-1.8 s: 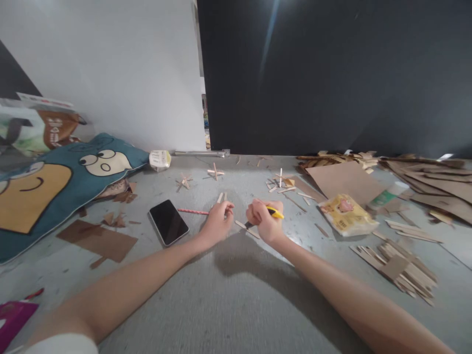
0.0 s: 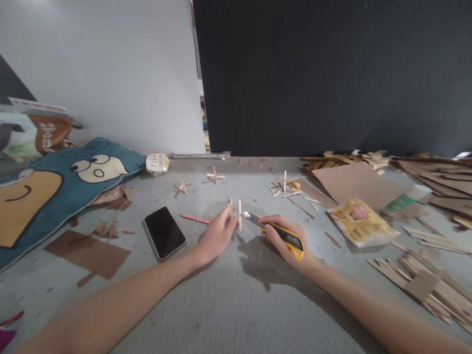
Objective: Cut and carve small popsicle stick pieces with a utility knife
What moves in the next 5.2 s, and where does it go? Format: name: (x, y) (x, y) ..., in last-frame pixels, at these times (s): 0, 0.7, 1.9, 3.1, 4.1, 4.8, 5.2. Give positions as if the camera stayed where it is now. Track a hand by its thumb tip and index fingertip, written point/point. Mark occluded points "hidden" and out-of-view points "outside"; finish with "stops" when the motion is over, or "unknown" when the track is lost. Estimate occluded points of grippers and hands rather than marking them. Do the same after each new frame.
yellow and black utility knife: (279, 234) (274, 245) (270, 249) (268, 257) (272, 252) stops
left hand: (235, 215)/(238, 210) (239, 223)/(244, 214) stops
right hand: (266, 227)/(260, 227) (261, 237)/(248, 230) (260, 242)/(247, 230) (257, 245)/(246, 243) (259, 240)/(249, 239) stops

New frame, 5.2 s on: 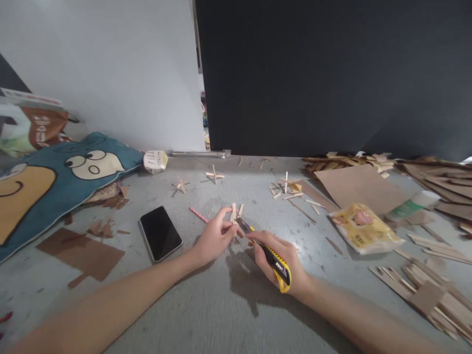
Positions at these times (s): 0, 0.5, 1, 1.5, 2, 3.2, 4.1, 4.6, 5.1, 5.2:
yellow and black utility knife: (271, 259) (267, 263) (269, 262) (273, 257) (275, 240) (272, 255) (268, 256) (269, 260) (268, 259) (267, 256)
right hand: (257, 247)/(247, 241) (256, 251)/(240, 238) (256, 247)/(244, 242) (257, 242)/(245, 239) (262, 231)/(249, 231) (257, 244)/(246, 228) (254, 247)/(244, 227) (254, 248)/(245, 231) stops

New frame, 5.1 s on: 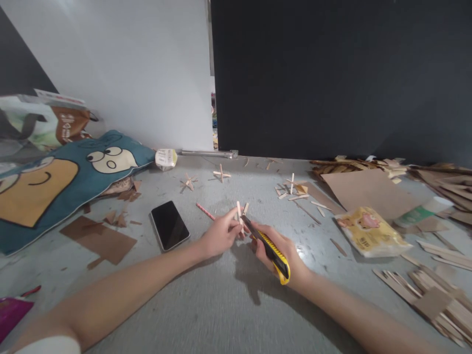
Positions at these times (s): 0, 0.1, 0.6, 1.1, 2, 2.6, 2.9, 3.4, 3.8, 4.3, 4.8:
yellow and black utility knife: (271, 253) (270, 250) (268, 251) (255, 251) (259, 240) (259, 239) (260, 240) (258, 239) (253, 238) stops
left hand: (245, 225)/(247, 210) (245, 225)/(247, 210) (245, 219)/(246, 210) (238, 215)/(241, 207) (241, 220)/(243, 210) (241, 222)/(247, 214) (238, 226)/(244, 221) (235, 227)/(243, 220) (234, 227)/(243, 216) stops
right hand: (258, 242)/(250, 227) (257, 242)/(250, 226) (257, 241)/(247, 226) (252, 252)/(242, 243) (256, 241)/(245, 222) (255, 241)/(241, 225) (255, 242)/(239, 227) (253, 239)/(240, 234) (248, 240)/(236, 227) (247, 239)/(236, 225) (247, 238)/(236, 230)

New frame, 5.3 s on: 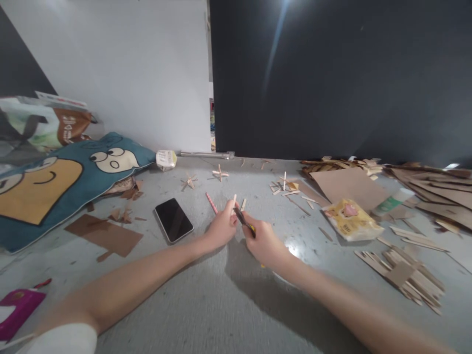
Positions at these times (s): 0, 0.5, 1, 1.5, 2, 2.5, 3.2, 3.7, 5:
yellow and black utility knife: (250, 228) (251, 227) (253, 224) (252, 226) (251, 226) (248, 227) (252, 226) (249, 238) (261, 234)
small popsicle stick piece: (234, 204) (233, 204) (234, 204) (235, 204) (235, 204) (233, 203) (232, 202) (231, 224) (237, 198)
left hand: (234, 219)/(240, 208) (234, 220)/(240, 209) (234, 220)/(240, 209) (233, 220)/(240, 209) (233, 220)/(240, 210) (232, 220)/(239, 209) (237, 212)/(239, 199) (218, 192)/(234, 192) (237, 202)/(238, 188)
right hand: (246, 228)/(236, 224) (247, 228)/(235, 221) (250, 227)/(238, 225) (249, 228)/(237, 222) (246, 224)/(236, 223) (243, 226)/(236, 217) (245, 222)/(237, 214) (238, 227)/(230, 219) (252, 213)/(240, 208)

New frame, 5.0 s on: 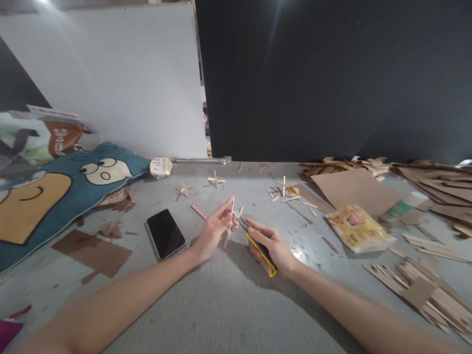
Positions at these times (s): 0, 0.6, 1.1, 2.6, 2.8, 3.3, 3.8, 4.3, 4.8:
yellow and black utility knife: (259, 249) (262, 251) (262, 251) (253, 239) (251, 239) (250, 238) (248, 243) (248, 240) (248, 238)
left hand: (232, 215)/(233, 198) (234, 219)/(237, 200) (234, 222)/(237, 200) (244, 225)/(237, 210) (241, 223)/(236, 213) (240, 221)/(237, 210) (238, 225)/(236, 210) (236, 229)/(237, 216) (237, 227)/(238, 215)
right hand: (248, 227)/(237, 219) (248, 229)/(238, 220) (249, 229)/(239, 220) (257, 245)/(244, 233) (251, 242)/(240, 232) (252, 241)/(241, 229) (248, 246)/(238, 234) stops

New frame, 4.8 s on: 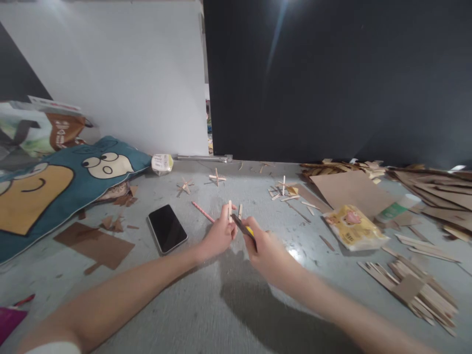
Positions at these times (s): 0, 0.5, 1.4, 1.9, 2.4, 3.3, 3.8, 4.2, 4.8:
yellow and black utility knife: (249, 234) (250, 232) (241, 231) (267, 223) (275, 230) (287, 217) (284, 234) (280, 238) (282, 240)
small popsicle stick piece: (230, 211) (230, 212) (227, 209) (242, 217) (240, 219) (248, 226) stops
left hand: (238, 224)/(239, 212) (238, 224)/(238, 213) (237, 222)/(234, 211) (246, 227)/(244, 210) (234, 225)/(244, 222) (242, 239)/(255, 234) stops
right hand: (249, 242)/(239, 233) (251, 240)/(239, 231) (246, 245)/(236, 230) (269, 227)/(256, 223) (268, 244)/(263, 235) (274, 214)/(275, 218) (264, 227)/(258, 224) (262, 230)/(258, 229) (264, 233)/(258, 230)

